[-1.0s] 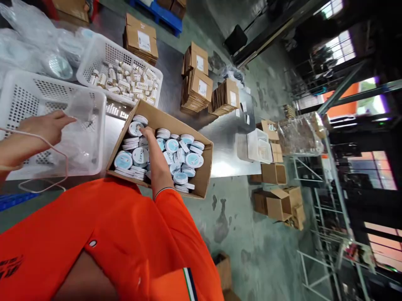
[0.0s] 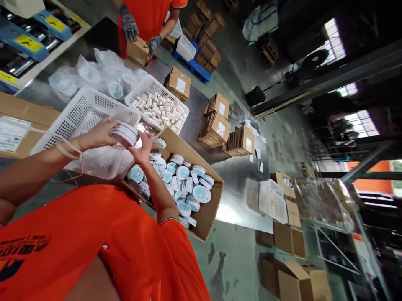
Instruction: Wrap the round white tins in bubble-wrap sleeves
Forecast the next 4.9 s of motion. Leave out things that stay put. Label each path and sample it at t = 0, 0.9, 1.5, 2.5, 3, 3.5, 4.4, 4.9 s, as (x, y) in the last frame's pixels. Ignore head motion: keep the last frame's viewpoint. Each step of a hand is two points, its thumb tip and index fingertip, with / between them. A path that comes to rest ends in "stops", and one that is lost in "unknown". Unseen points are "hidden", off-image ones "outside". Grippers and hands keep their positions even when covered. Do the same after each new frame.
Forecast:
stack of round white tins: hidden hidden hidden (160, 155) (160, 145) (133, 123) (130, 118) (135, 49)
clear bubble-wrap sleeve: (121, 120) (101, 58) (111, 61) (111, 61) (111, 61) (111, 61) hidden hidden
clear bubble-wrap sleeve: hidden hidden (120, 124) (116, 141) (117, 134) (122, 128) (130, 118) (135, 49)
left hand: (116, 141)/(120, 127) (114, 77)/(103, 67) (124, 128)/(116, 129) (107, 136)/(117, 134) (106, 134)/(117, 123) unknown
right hand: (126, 142)/(132, 132) (136, 142)/(136, 138) (135, 140)/(135, 139) (158, 155)/(156, 153) (159, 150)/(164, 146) (130, 131)/(143, 120) (137, 129)/(139, 122) (137, 136)/(137, 136)

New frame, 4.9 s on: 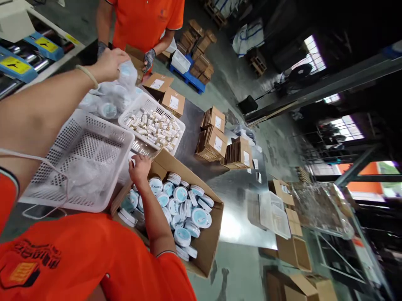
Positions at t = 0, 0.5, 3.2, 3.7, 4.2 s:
stack of round white tins: (127, 74) (120, 86) hidden hidden (117, 99)
stack of round white tins: hidden hidden hidden (191, 202) (123, 156)
clear bubble-wrap sleeve: (127, 74) (120, 86) hidden hidden (117, 99)
clear bubble-wrap sleeve: hidden hidden hidden (109, 155) (108, 167)
left hand: (120, 72)/(128, 62) (115, 94)/(121, 89) unknown
right hand: (130, 160)/(130, 159) (128, 159)/(129, 160) (173, 193)/(184, 187) (188, 209)/(190, 200) (124, 168)/(139, 152)

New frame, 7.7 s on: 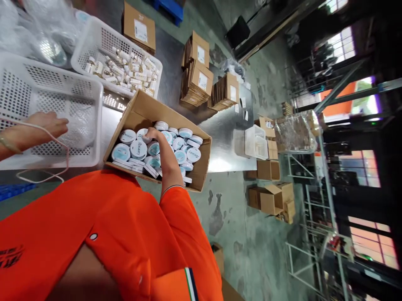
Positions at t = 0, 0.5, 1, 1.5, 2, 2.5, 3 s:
stack of round white tins: (148, 137) (115, 93) (85, 108) (90, 100) (89, 106) (90, 99) (88, 95)
clear bubble-wrap sleeve: (79, 125) (73, 116) (70, 112) (73, 91) (86, 101) (87, 96) (87, 95)
left hand: (61, 130)/(59, 133) (66, 108)/(62, 105) (72, 116)/(70, 100) (65, 98)/(72, 91) (77, 107)/(82, 93) (82, 101)/(88, 94) (73, 90)/(83, 83)
right hand: (143, 132)/(147, 129) (118, 101)/(122, 85) (87, 117)/(94, 103) (89, 109)/(99, 95) (92, 115)/(96, 104) (97, 105)/(97, 95) (91, 106)/(95, 81)

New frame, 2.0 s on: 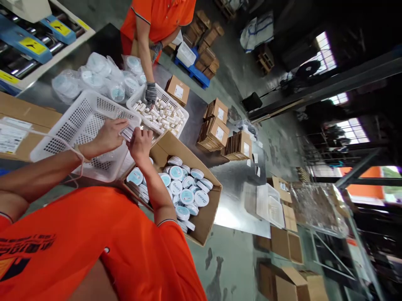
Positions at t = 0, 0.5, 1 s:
stack of round white tins: (128, 133) (132, 128) (131, 125)
left hand: (120, 132)/(128, 123) (126, 129)/(131, 125) (124, 121)/(131, 117)
right hand: (128, 140)/(134, 132) (135, 134)/(137, 127) (131, 134)/(141, 119)

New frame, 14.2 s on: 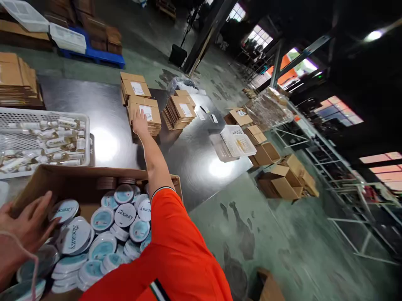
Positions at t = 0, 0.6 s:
right hand: (137, 121)/(135, 114) (145, 117)/(141, 117)

